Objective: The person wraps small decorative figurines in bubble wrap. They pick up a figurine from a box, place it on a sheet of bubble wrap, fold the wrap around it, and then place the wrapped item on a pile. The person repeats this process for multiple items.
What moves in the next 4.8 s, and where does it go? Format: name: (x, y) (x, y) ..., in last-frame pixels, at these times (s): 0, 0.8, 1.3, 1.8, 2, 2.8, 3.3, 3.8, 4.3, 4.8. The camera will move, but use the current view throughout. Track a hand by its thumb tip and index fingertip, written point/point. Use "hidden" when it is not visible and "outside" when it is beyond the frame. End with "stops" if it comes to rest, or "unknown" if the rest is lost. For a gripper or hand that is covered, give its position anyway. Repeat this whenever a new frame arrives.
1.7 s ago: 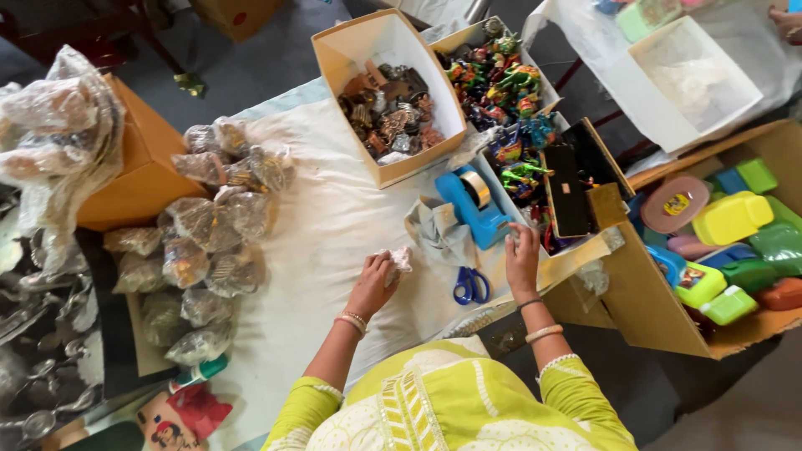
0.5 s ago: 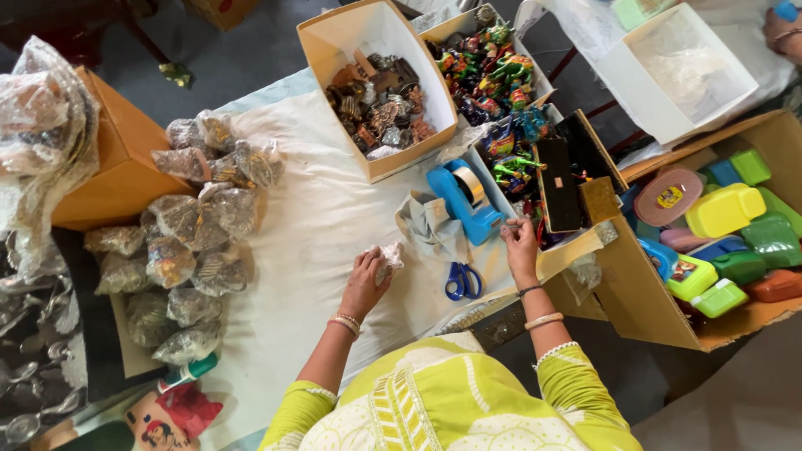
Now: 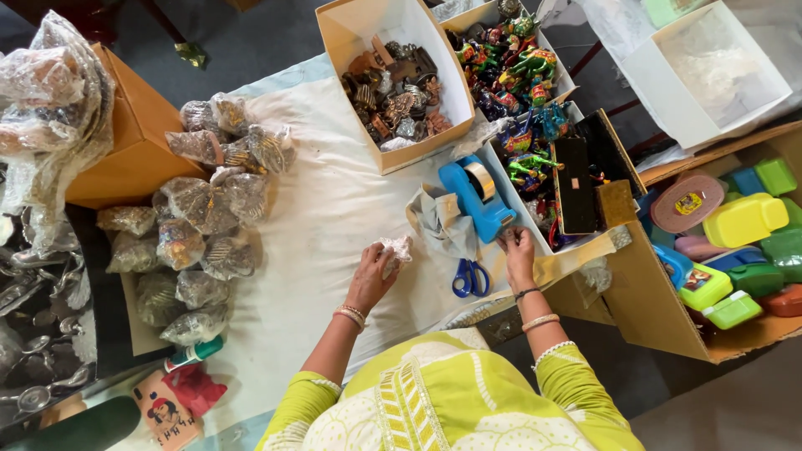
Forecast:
left hand: (396, 270)/(392, 249) (395, 271)/(390, 254) (395, 273)/(391, 253) (396, 272)/(389, 253) (395, 273)/(387, 252) (395, 276)/(387, 255) (394, 275)/(387, 255) (379, 271)/(382, 248) (379, 258)/(370, 231) (387, 251)/(384, 244)
right hand: (508, 228)/(507, 229) (507, 232)/(508, 233) (502, 237)/(503, 238) (434, 248)/(435, 248) (391, 244)/(395, 244) (392, 256)/(400, 239) (399, 255)/(407, 241) (403, 274)/(393, 251) (401, 262)/(396, 244) (403, 253)/(394, 244)

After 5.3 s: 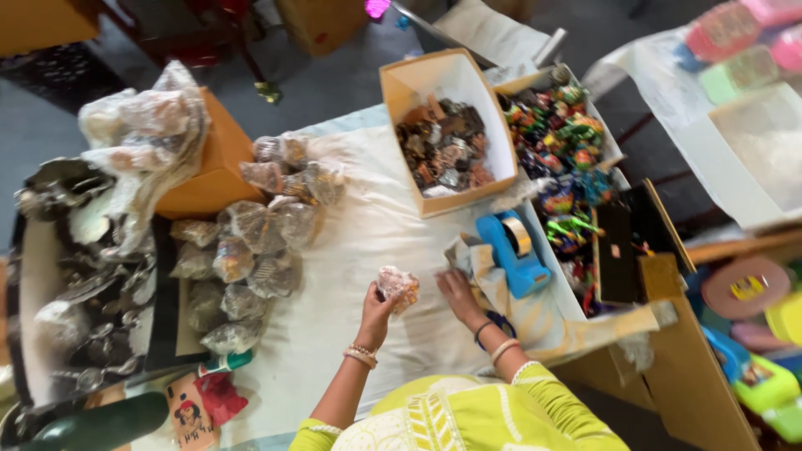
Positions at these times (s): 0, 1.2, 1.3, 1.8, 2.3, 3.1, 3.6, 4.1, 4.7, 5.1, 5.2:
small bubble-wrapped figurine: (397, 287) (266, 309) (268, 308) (273, 314) (273, 312) (279, 315) (274, 311) (275, 312) (273, 317) (282, 320) (281, 320)
left hand: (399, 291)/(395, 280) (284, 308)/(253, 312) (286, 307)/(255, 311) (282, 314)/(267, 320) (290, 318)/(269, 322) (292, 326)/(264, 330) (284, 328)/(266, 327) (287, 322)/(259, 323) (284, 322)/(256, 330) (299, 336)/(271, 341) (297, 332)/(266, 334)
right hand: (438, 279)/(433, 274) (435, 294)/(434, 280) stops

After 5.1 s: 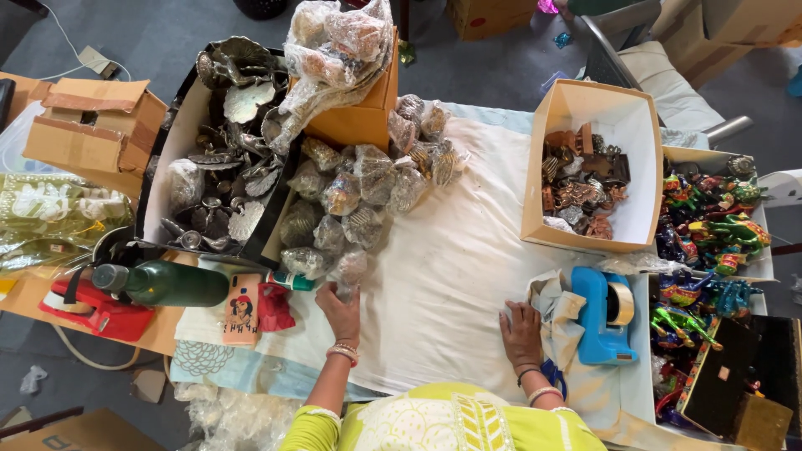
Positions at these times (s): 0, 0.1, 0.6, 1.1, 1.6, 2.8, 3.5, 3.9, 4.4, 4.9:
left hand: (358, 287)/(333, 280) (359, 284)/(332, 272) (343, 267)/(332, 269) (355, 286)/(340, 285) (417, 310)/(412, 282) (415, 316)/(411, 287) (419, 314)/(415, 286) stops
right hand: (501, 314)/(506, 302) (501, 314)/(507, 302) (501, 314)/(507, 303) (500, 313)/(506, 302) (502, 315)/(508, 302) (506, 319)/(513, 307) (552, 302)/(554, 293) (589, 204)/(603, 198) (574, 200)/(589, 192) (602, 193)/(609, 189)

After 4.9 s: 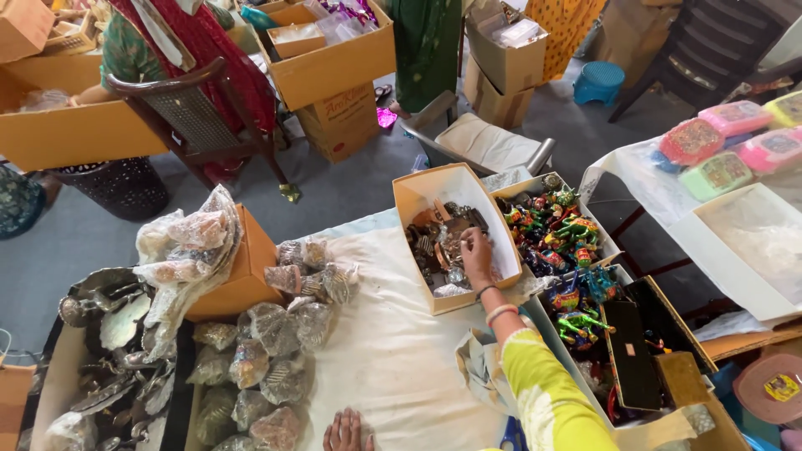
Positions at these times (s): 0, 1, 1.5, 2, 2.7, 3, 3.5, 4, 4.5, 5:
copper deity figurine: (454, 248) (459, 349) (455, 348) (452, 349) (452, 349) (452, 349) (452, 349) (446, 347) (425, 388) (415, 363)
pale grey wiping cloth: (484, 370) (484, 370) (484, 370) (484, 367) (485, 373) (482, 366) (472, 361) (474, 339) (438, 379) (447, 334)
left hand: (372, 428)/(356, 404) outside unknown
right hand: (462, 241)/(465, 236) (476, 348)/(479, 344) (479, 366)/(478, 349) (481, 386)/(483, 359) (506, 378)/(492, 362) (494, 371)/(482, 361) (488, 359)/(479, 353) (436, 354)/(445, 332) (430, 366)/(437, 368) (428, 355)/(421, 336)

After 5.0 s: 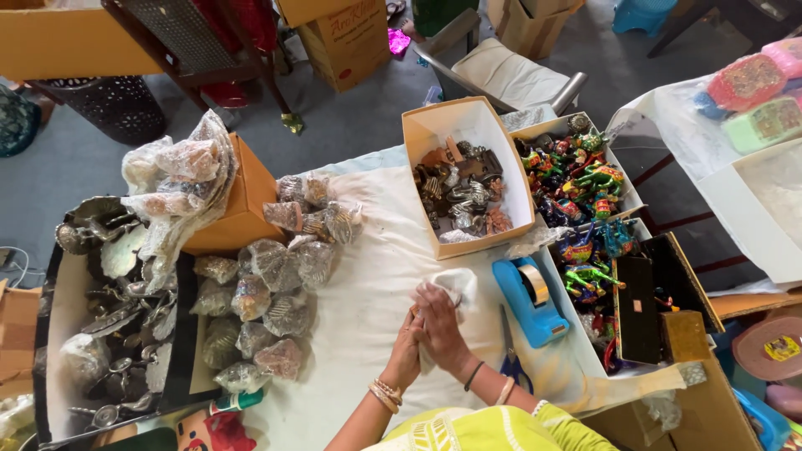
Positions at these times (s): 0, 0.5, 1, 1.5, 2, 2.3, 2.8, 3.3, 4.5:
copper deity figurine: (420, 313) (429, 329) (430, 295) (412, 307) (412, 311) (412, 298) (402, 292) stops
pale grey wiping cloth: (454, 288) (448, 332) (439, 330) (474, 305) (535, 265) (493, 302) (507, 292) (468, 288) (466, 274)
left hand: (421, 318)/(428, 299) (425, 324)/(435, 315) (410, 312)/(416, 296) (395, 313)/(402, 308) (398, 323)/(400, 313) (404, 311)/(401, 304) (413, 329)/(394, 305) (388, 429)/(383, 396) outside
right hand: (433, 308)/(427, 289) (436, 308)/(438, 303) (436, 302)/(431, 287) (476, 290)/(479, 290) (575, 258)/(575, 261) (494, 289)/(507, 281) (506, 296)/(511, 281) (443, 332)/(441, 302) (456, 297)/(452, 272)

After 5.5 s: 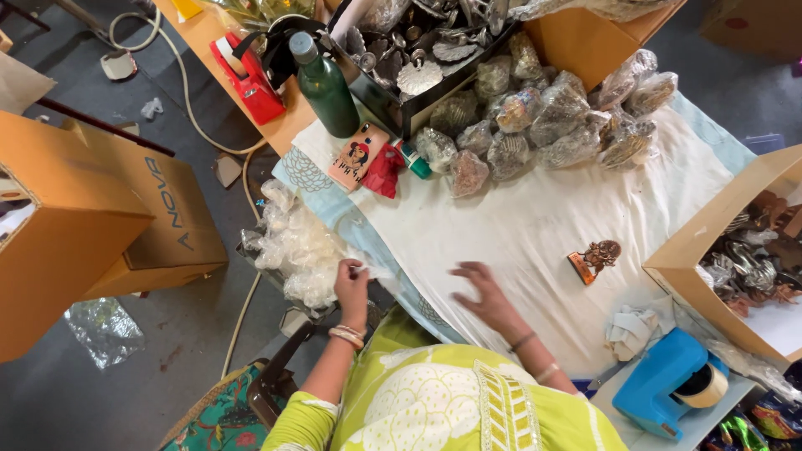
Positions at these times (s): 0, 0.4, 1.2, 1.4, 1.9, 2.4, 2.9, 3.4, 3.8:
clear bubble wrap sheet: (372, 271) (402, 268) (528, 285) (543, 300) (543, 321) (540, 321) (531, 311) (558, 325) (578, 322)
left hand: (367, 270)/(361, 267) (404, 282)/(392, 268) (413, 278)/(418, 251) (400, 274)/(401, 248) (520, 308)/(537, 301) (512, 323)/(537, 313) (508, 335)/(542, 313) (553, 324)/(572, 302) (599, 292)/(599, 290)
right hand: (457, 297)/(455, 274) (418, 269)/(415, 261) (576, 307)/(581, 307) (585, 339)/(601, 331) (579, 322)/(584, 321) (591, 339)/(610, 334) (571, 334)/(577, 337) (594, 322)/(598, 320) (598, 335)/(604, 331)

